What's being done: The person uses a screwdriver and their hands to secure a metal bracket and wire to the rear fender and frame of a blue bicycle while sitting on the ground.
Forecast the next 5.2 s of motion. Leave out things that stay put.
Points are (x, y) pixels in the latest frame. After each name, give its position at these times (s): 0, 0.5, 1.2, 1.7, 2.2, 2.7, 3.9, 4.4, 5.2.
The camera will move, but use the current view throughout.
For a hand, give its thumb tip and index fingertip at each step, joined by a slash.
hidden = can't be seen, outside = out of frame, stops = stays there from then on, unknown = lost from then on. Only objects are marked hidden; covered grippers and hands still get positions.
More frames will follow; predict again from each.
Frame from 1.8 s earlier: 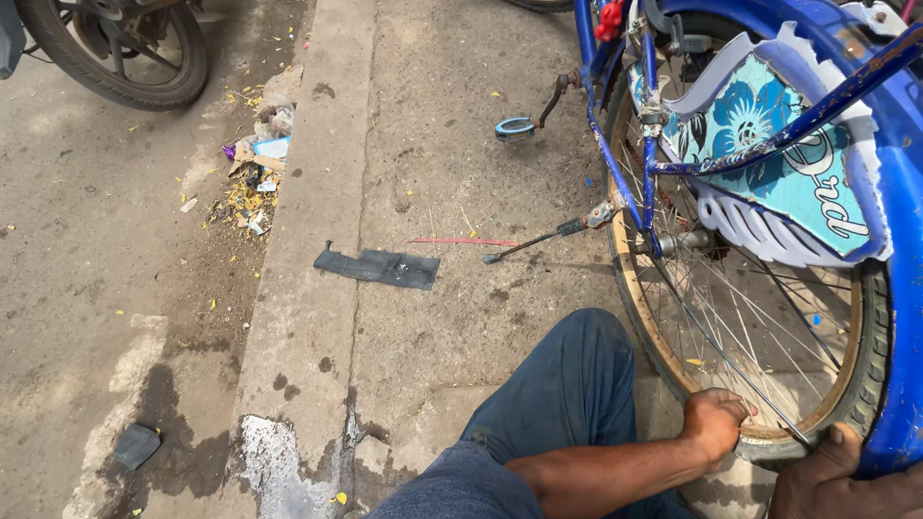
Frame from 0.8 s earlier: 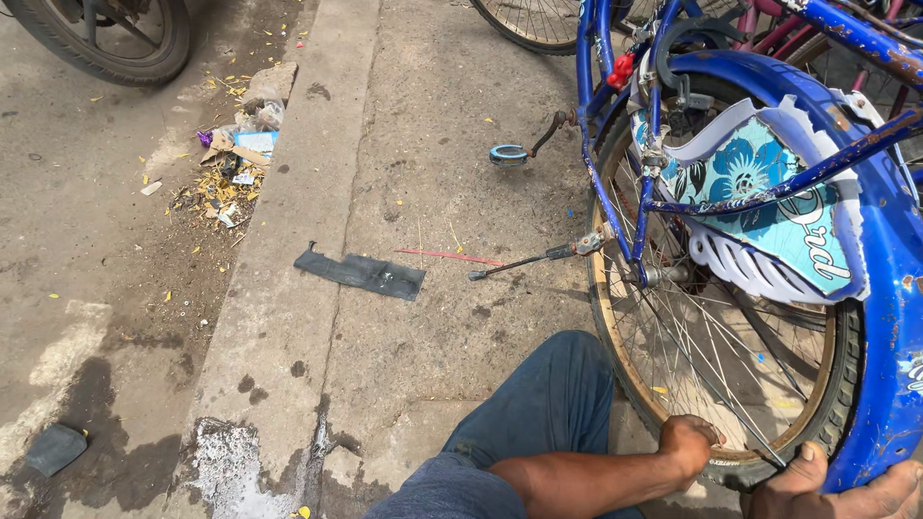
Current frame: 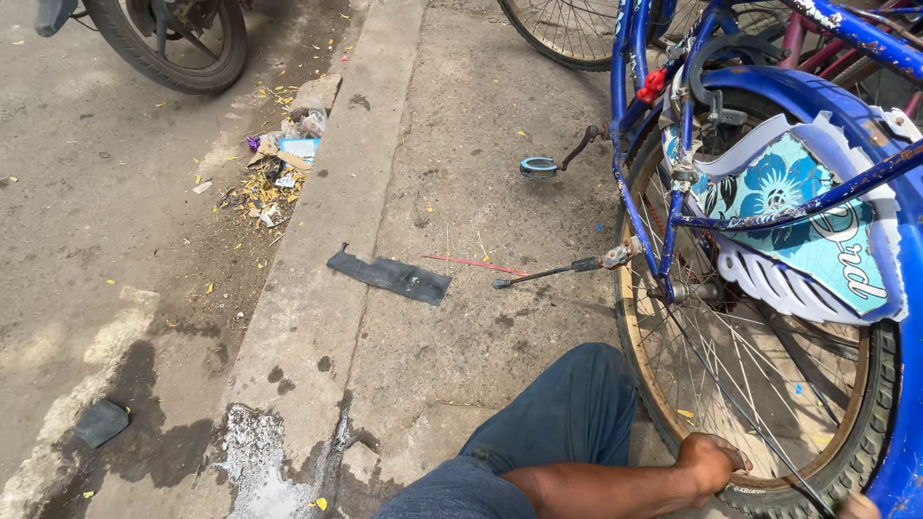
blue bicycle: (764, 238) (762, 335) (780, 403) (775, 405) (776, 403) (773, 391) (772, 387) (800, 384) (732, 246)
left hand: (744, 459)/(749, 461) (673, 439)/(672, 438) (683, 454)/(678, 451) (679, 452)/(677, 452) (677, 451)/(677, 453) (674, 450)/(676, 450) (674, 451)/(667, 453) (695, 443)/(713, 439) (701, 426)/(709, 428)
right hand: (823, 459)/(902, 478) (768, 453)/(758, 448) (743, 437)/(724, 431) (718, 431)/(704, 440) (709, 432)/(702, 439) (730, 442)/(699, 437) (701, 425)/(691, 438) (729, 492)/(716, 471) (692, 472)/(740, 480)

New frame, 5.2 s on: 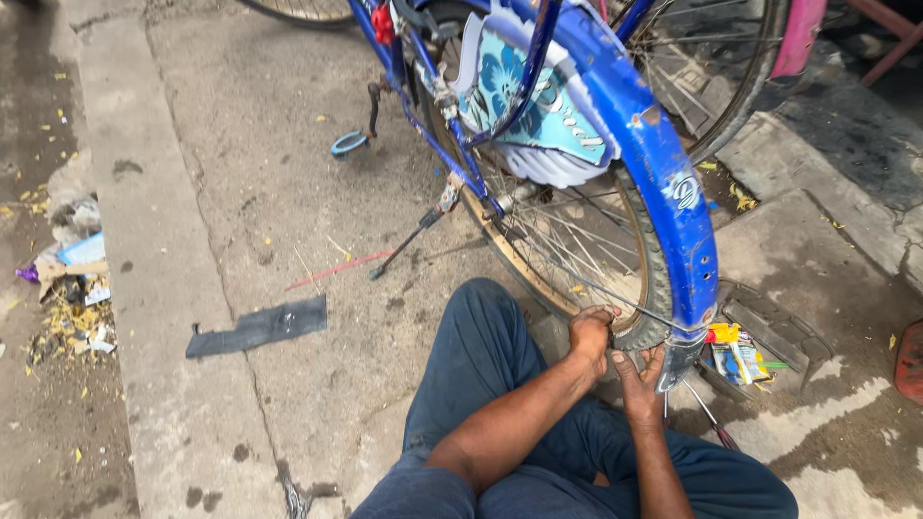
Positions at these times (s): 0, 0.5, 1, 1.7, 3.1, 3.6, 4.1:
blue bicycle: (548, 144) (510, 128) (553, 154) (582, 162) (595, 260) stops
left hand: (611, 311)/(618, 308) (611, 320)/(615, 318) (608, 321)/(613, 318) (584, 297)/(583, 294) (609, 389)/(613, 386) (588, 374)/(590, 370) (586, 358)/(586, 359)
right hand: (619, 356)/(660, 336) (625, 351)/(640, 335) (620, 353)/(637, 338) (623, 347)/(626, 342) (628, 386)/(597, 379) (657, 378)/(643, 378) (657, 412)/(676, 422)

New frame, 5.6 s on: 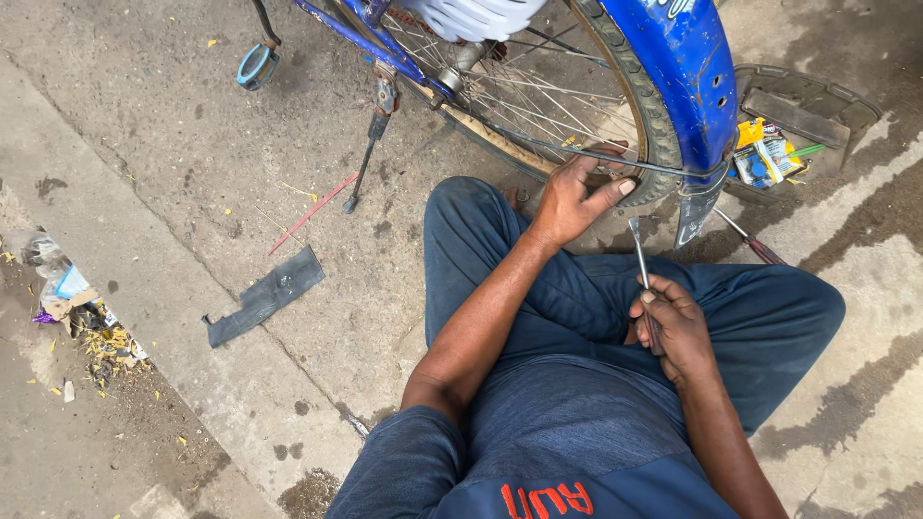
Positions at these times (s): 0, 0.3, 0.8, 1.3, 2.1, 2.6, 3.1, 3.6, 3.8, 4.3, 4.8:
flat screwdriver with dark red handle: (645, 288) (641, 284) (646, 268) (655, 277) (653, 262) (657, 266) (647, 255) (683, 241) (680, 227) (569, 240) (676, 292)
blue bicycle: (548, 65) (553, 76) (536, 63) (544, 33) (530, 4) (552, 70) (544, 75) (546, 86) (546, 96) (482, 66) (477, 50)
left hand: (631, 186)/(622, 157) (658, 212)/(661, 161) (673, 185)/(663, 161) (608, 178)/(599, 148) (686, 128)/(637, 78) (593, 185)/(582, 177) (629, 216)/(612, 168) (642, 217)/(604, 192) (633, 218)/(604, 198) (609, 205)/(604, 184) (608, 205)/(598, 176)
right hand: (647, 295)/(640, 282) (638, 296)/(635, 282) (648, 287)/(647, 268) (655, 299)/(653, 282) (653, 286)/(652, 268) (651, 298)/(657, 270) (643, 282)/(651, 254) (699, 261)/(690, 249) (709, 250)/(700, 239) (548, 233)/(544, 241) (663, 313)/(666, 315)

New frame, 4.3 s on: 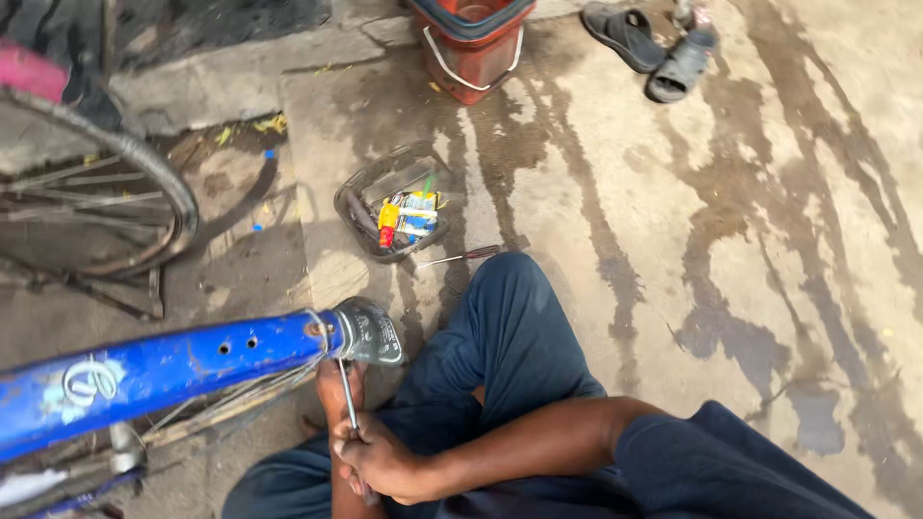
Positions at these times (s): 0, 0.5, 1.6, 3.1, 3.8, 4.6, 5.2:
flat screwdriver with dark red handle: (353, 424) (448, 361) (433, 369) (433, 368) (443, 377) stops
blue bicycle: (144, 404) (122, 405) outside (59, 414) (286, 336) (304, 322) (323, 289)
left hand: (361, 353)/(342, 345) (357, 358)/(331, 348) (372, 359)/(355, 337) (377, 334)/(363, 334) (397, 349)/(372, 331) (348, 378)/(337, 374) (380, 356)/(347, 338)
right hand: (333, 442)/(340, 448) (458, 383)/(463, 378) (448, 389)/(445, 377) (445, 385)/(441, 372) (456, 397)/(449, 383) stops

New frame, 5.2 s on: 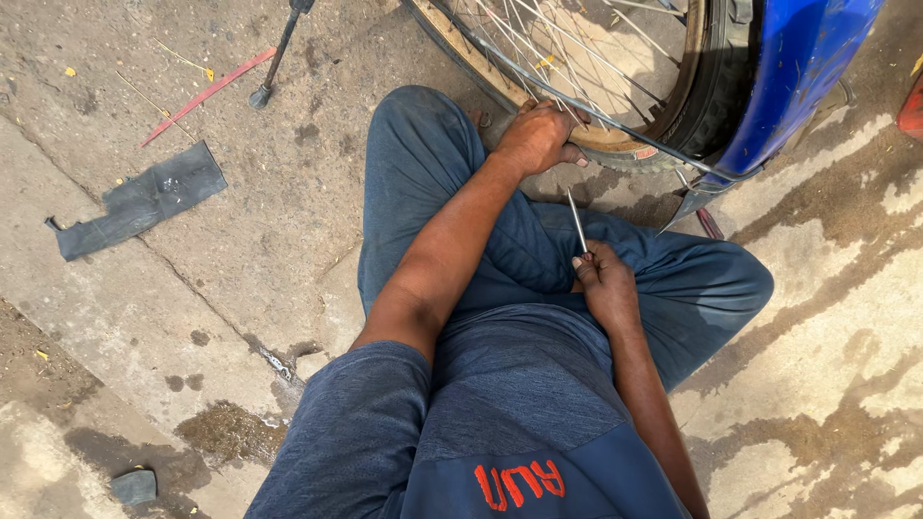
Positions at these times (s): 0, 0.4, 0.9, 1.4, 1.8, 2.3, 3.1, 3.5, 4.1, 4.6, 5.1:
blue bicycle: (649, 65) (620, 11) outside outside outside outside (581, 52) (576, 50) outside outside outside
left hand: (581, 166)/(583, 119) (577, 164)/(578, 120) (587, 174)/(590, 122) (614, 150)/(638, 117) (588, 183)/(612, 124) (625, 186)/(622, 139) (587, 164)/(584, 146) (576, 178)/(578, 129) (583, 172)/(571, 144) (596, 163)/(601, 123) (632, 201)/(649, 154)
right hand: (577, 260)/(581, 245) (573, 259)/(577, 246) (575, 256)/(575, 246) (567, 256)/(569, 245) (562, 255)/(568, 240) (565, 240)/(574, 224) (580, 261)/(586, 245) (579, 265)/(585, 248) (581, 262)/(585, 246) (578, 243)/(582, 230) (578, 257)/(584, 243)

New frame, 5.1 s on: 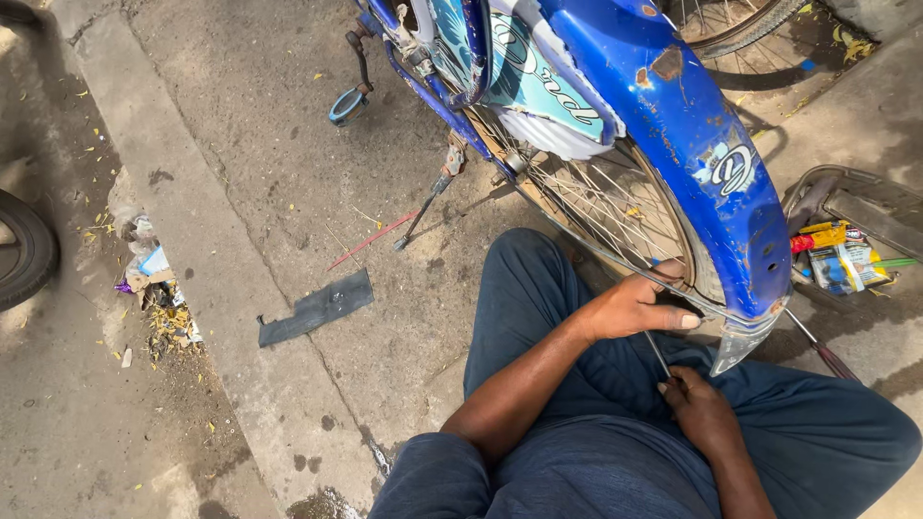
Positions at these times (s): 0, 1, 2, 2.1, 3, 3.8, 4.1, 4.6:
flat screwdriver with dark red handle: (665, 369) (663, 371) (802, 357) (850, 310) (789, 252) stops
blue bicycle: (577, 123) (522, 93) (506, 72) (498, 77) (512, 52) (508, 99) (507, 90) (503, 67)
left hand: (690, 325)/(707, 283) (671, 310)/(639, 298) (610, 244)/(600, 225) (598, 240)/(594, 223) (632, 242)/(639, 245) (678, 322)/(693, 283) (691, 314)/(690, 282) (627, 268)/(634, 266)
right hand: (660, 388)/(669, 375) (659, 390)/(666, 375) (796, 350)/(786, 339) (817, 321)/(813, 303) (726, 278)/(748, 242) (725, 308)/(752, 262) (720, 301)/(748, 263) (727, 300)/(753, 286)

